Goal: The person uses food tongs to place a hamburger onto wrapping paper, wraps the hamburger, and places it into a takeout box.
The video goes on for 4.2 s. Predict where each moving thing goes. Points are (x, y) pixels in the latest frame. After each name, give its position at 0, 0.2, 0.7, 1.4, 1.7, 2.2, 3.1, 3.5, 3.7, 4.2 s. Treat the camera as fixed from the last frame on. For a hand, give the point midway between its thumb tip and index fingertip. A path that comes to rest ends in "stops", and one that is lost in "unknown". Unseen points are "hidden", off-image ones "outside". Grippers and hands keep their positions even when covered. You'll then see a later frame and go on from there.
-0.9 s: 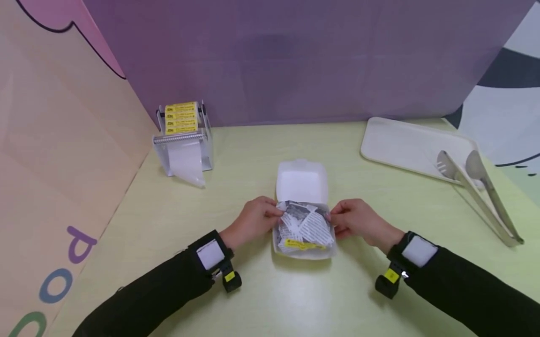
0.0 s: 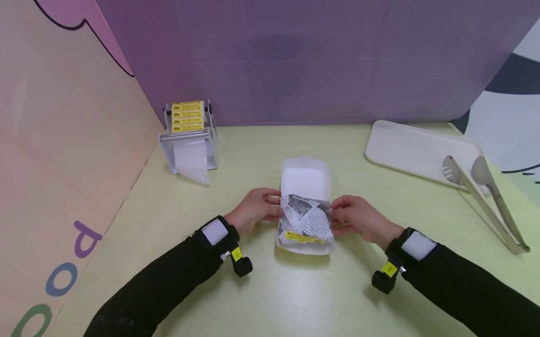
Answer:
left hand: (284, 203) (285, 203) (288, 208) (280, 200) (281, 203) (278, 211) (286, 219) (285, 211) stops

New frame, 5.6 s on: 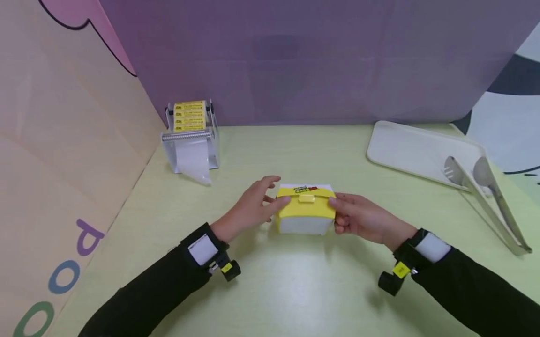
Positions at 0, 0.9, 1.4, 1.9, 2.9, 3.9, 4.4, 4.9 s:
left hand: (287, 192) (295, 196) (294, 193) (284, 208) (286, 207) (299, 194) stops
right hand: (324, 203) (326, 204) (330, 203) (327, 202) (327, 202) (327, 196) (309, 190) (311, 191)

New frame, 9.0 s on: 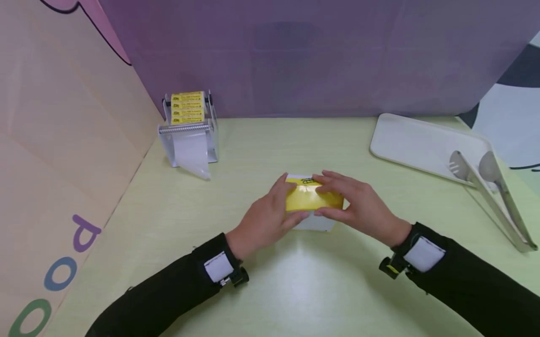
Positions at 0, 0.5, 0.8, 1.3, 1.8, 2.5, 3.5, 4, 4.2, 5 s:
left hand: (302, 201) (303, 200) (310, 197) (312, 198) (312, 196) (313, 197) (311, 196) (312, 198) (313, 198) (319, 202)
right hand: (320, 204) (320, 204) (317, 206) (318, 201) (321, 203) (324, 198) (322, 202) (329, 203) (330, 204) (346, 211)

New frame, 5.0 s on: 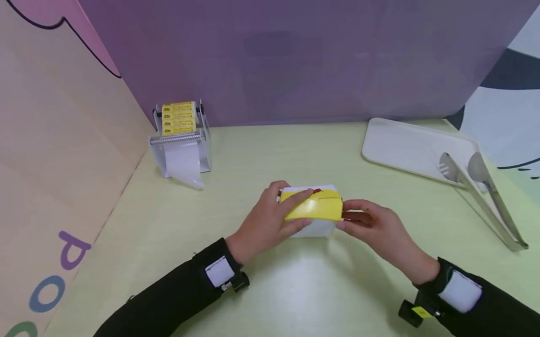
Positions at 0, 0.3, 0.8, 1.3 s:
left hand: (312, 209) (311, 207) (306, 198) unknown
right hand: (339, 216) (339, 216) (337, 205) unknown

